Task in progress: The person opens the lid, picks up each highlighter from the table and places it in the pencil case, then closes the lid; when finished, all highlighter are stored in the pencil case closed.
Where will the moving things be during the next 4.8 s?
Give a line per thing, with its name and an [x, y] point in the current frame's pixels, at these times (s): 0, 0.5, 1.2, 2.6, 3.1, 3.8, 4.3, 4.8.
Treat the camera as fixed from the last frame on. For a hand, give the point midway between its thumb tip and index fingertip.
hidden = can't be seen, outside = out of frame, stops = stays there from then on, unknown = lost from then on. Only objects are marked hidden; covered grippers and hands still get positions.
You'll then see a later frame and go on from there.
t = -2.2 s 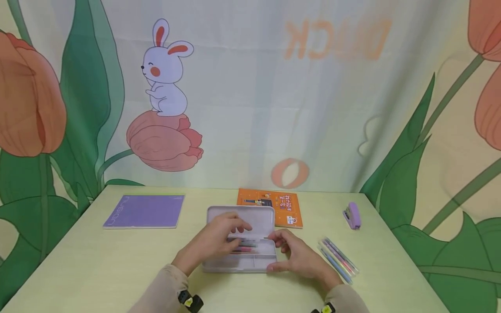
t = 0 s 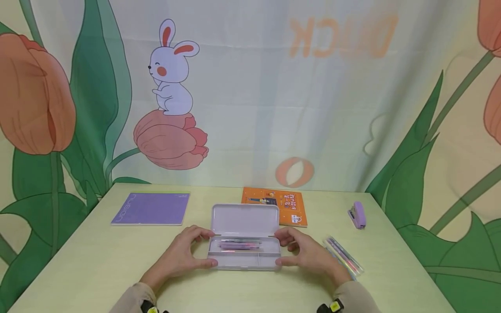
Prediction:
gray highlighter: [347, 254] [347, 254] [347, 254] [345, 245] [337, 236] [298, 230] [269, 228] [241, 241]
right hand: [274, 240] [303, 217] [326, 214] [336, 236] [327, 229] [292, 225] [264, 223] [245, 225]

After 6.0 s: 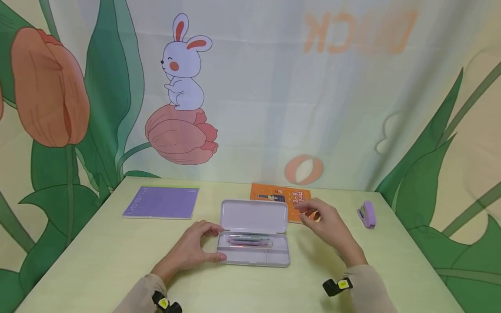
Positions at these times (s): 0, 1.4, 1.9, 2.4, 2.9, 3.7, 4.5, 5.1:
pink highlighter: hidden [351, 253] [353, 249] [354, 247] [340, 239] [286, 233] [243, 243] [244, 255]
right hand: [294, 208] [339, 239] [342, 240] [343, 240] [328, 233] [280, 228] [242, 237] [249, 230]

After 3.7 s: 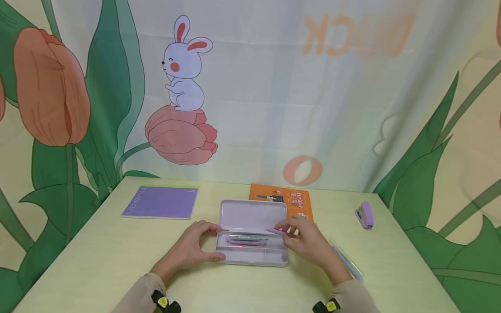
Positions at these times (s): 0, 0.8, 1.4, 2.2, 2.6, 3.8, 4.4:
pink highlighter: [284, 233] [242, 243] [242, 254] stops
right hand: [278, 228] [241, 237] [248, 230] [289, 219] [311, 218] [335, 242] [337, 239]

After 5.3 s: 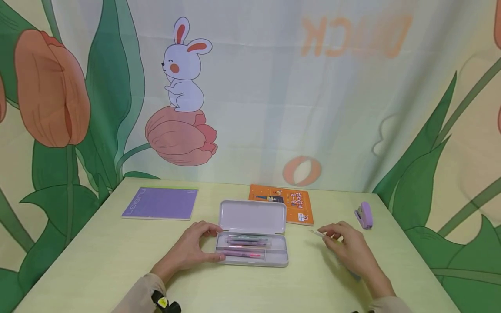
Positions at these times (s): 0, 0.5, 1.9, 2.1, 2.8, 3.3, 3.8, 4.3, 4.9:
yellow highlighter: [326, 236] [291, 232] [241, 258] stops
right hand: [315, 228] [285, 227] [241, 234] [244, 231] [272, 220] [301, 218] [323, 222] [331, 238] [331, 248]

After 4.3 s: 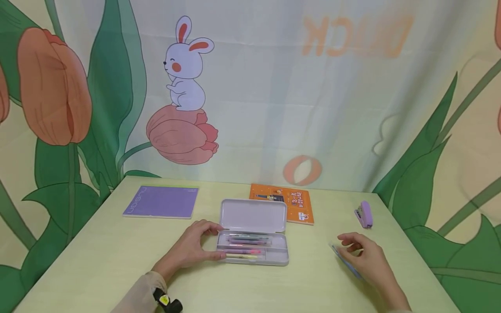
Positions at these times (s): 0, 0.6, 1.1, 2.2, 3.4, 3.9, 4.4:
blue highlighter: [346, 262] [342, 258] [340, 252] [285, 229] [244, 254] stops
right hand: [331, 237] [331, 247] [326, 242] [280, 222] [261, 222] [283, 223] [279, 230]

